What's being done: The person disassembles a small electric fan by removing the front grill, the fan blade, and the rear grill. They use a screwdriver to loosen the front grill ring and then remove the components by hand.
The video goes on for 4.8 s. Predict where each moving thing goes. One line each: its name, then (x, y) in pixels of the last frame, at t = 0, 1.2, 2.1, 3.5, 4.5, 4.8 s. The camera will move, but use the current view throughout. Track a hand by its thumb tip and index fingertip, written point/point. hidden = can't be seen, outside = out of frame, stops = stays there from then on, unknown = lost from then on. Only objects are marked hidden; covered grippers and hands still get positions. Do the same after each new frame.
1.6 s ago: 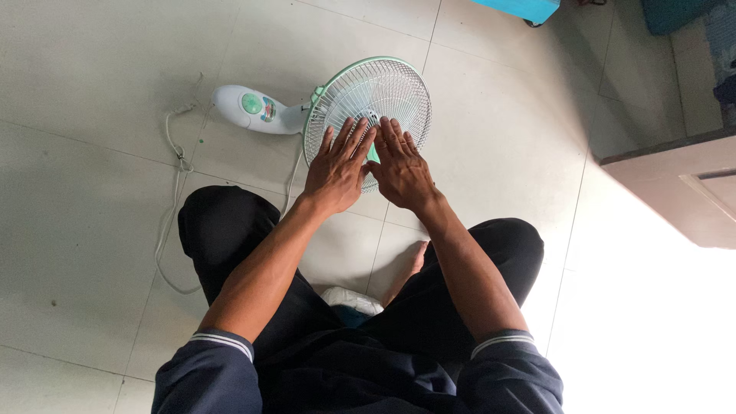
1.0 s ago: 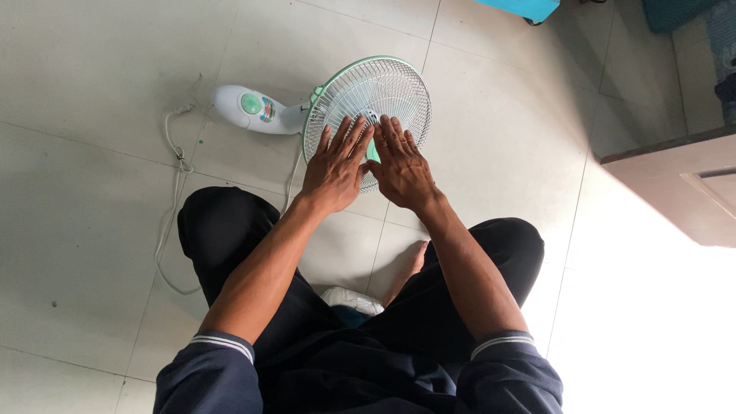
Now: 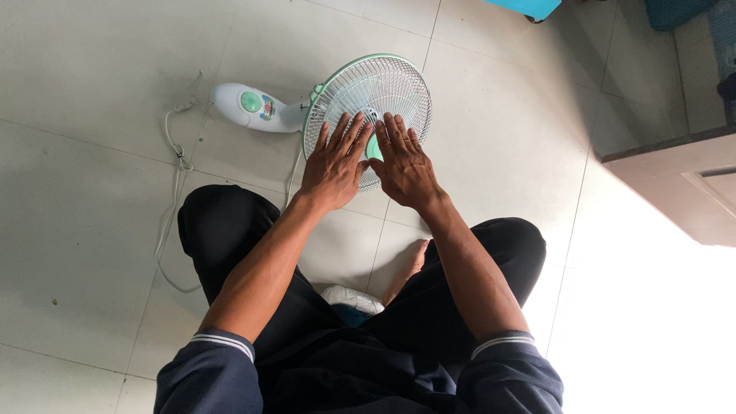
white and green electric fan: (345, 110) (345, 118) (339, 127) (369, 143) (354, 142) (347, 147)
green plastic grill ring: (367, 117) (368, 118) (364, 128) (397, 155) (383, 139) (365, 146)
left hand: (366, 163)/(368, 124) (331, 134)/(298, 102) (343, 139)/(315, 104) (345, 182)/(357, 129) (368, 185)/(371, 128) (370, 170)/(350, 102)
right hand: (371, 161)/(380, 123) (413, 141)/(426, 120) (395, 145)/(419, 136) (397, 208)/(432, 204) (447, 123)/(451, 119) (423, 104)/(429, 99)

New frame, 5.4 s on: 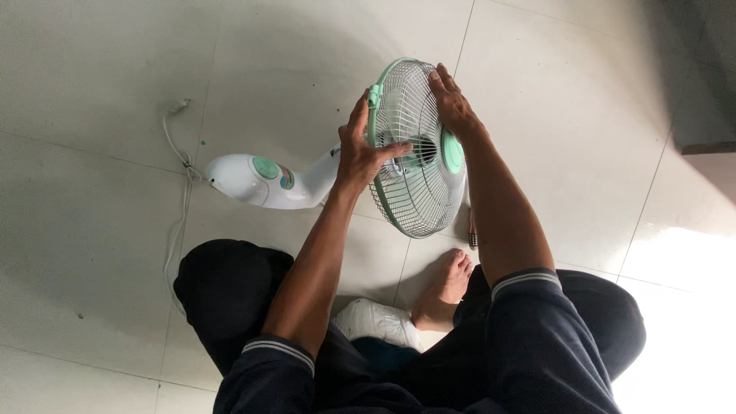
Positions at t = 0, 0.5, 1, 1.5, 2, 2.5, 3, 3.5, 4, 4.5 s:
white and green electric fan: (385, 159) (385, 156) (383, 151) (394, 148) (415, 155) (423, 158) stops
red-handled screwdriver: (473, 227) (473, 227) (473, 227) (520, 192) (410, 181) (411, 173) (407, 168) stops
green plastic grill ring: (405, 147) (404, 144) (401, 136) (415, 136) (430, 149) (439, 151) stops
left hand: (412, 152)/(375, 91) (401, 117)/(352, 88) (392, 107)/(353, 78) (391, 118)/(352, 79) (381, 106)/(386, 91) (387, 107)/(390, 93) stops
right hand: (435, 75)/(443, 67) (411, 61)/(417, 58) (508, 129)/(525, 123) (529, 181)/(528, 178) (405, 197)/(425, 174) (402, 183)/(412, 177) (411, 175)/(407, 174) (400, 174)/(406, 168) (397, 174)/(412, 162) (391, 171)/(426, 156)

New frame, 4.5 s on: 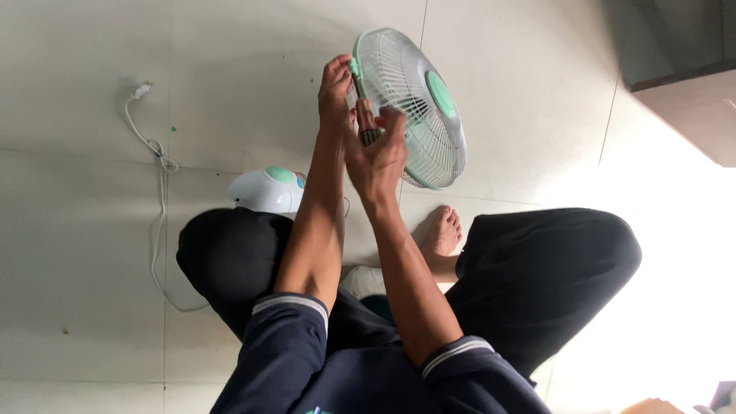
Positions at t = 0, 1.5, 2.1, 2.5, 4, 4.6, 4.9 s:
red-handled screwdriver: (363, 112) (365, 103) (366, 105) (370, 106) (374, 111) (378, 116) (383, 114)
left hand: (347, 73)/(349, 56) (348, 62)/(348, 57) (349, 56)/(350, 55) (351, 58)/(351, 58) stops
right hand: (352, 126)/(384, 109) (363, 129)/(368, 100) (361, 134)/(391, 118) (365, 138)/(381, 112) (371, 138)/(380, 116) (370, 137)/(387, 114) (372, 141)/(396, 121)

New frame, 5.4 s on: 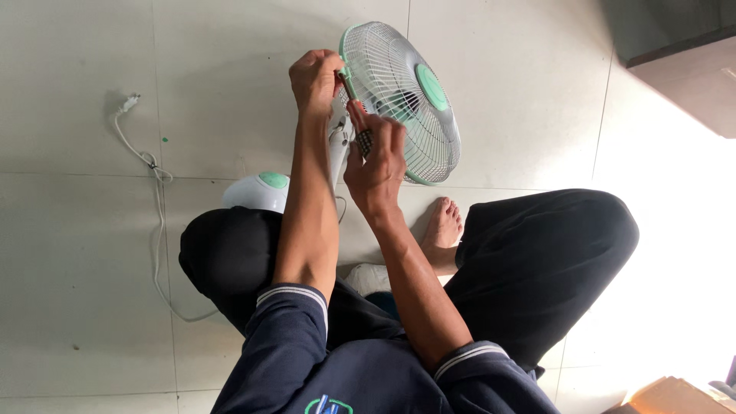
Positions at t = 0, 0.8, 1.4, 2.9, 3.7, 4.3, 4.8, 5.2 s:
right hand: (358, 138)/(369, 114) (357, 139)/(366, 112) (359, 135)/(383, 107) (350, 141)/(352, 139) (354, 146)/(360, 109) (354, 144)/(373, 117) (366, 134)/(380, 118) (365, 138)/(388, 124)

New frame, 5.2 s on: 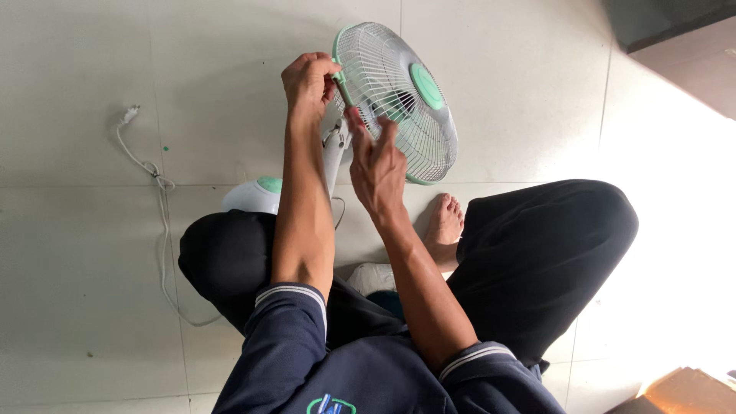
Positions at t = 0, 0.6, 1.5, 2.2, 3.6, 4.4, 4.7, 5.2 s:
red-handled screwdriver: (353, 117) (349, 126) (353, 118) (356, 115) (345, 144) (348, 149) (352, 153) (366, 178)
right hand: (356, 135)/(378, 120) (351, 148)/(370, 129) (353, 142)/(369, 118) (347, 141)/(380, 110) (345, 174)/(356, 129) (348, 161)/(352, 140) (352, 160)/(351, 152) (366, 163)/(357, 156)

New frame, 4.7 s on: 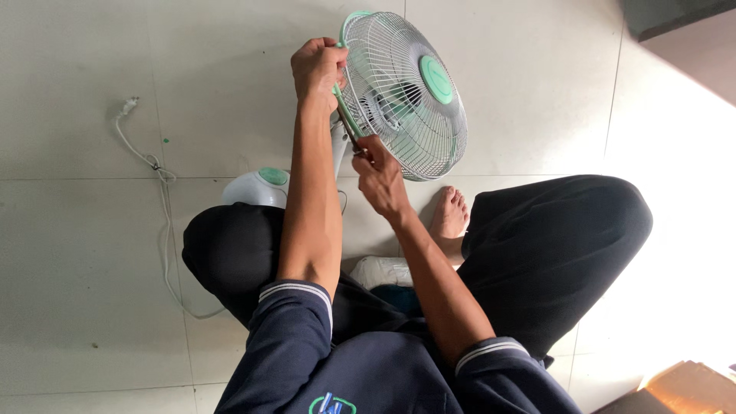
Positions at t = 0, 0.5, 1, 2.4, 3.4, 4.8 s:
white and green electric fan: (378, 109) (380, 108) (377, 108) (378, 107) (378, 113) (360, 113)
red-handled screwdriver: (358, 149) (373, 175) (376, 175) (353, 173) (387, 219) (382, 246)
green plastic grill ring: (392, 98) (391, 96) (391, 96) (393, 96) (394, 101) (397, 30)
left hand: (343, 49)/(339, 44) (341, 48)/(337, 44) (339, 48)/(333, 43) (341, 54)/(337, 48) (338, 61)/(334, 55) (303, 77)/(300, 77)
right hand: (358, 156)/(357, 148) (372, 160)/(363, 152) (377, 167)/(371, 138) (354, 143)/(348, 94) (384, 224)/(390, 212) (375, 110)/(385, 112)

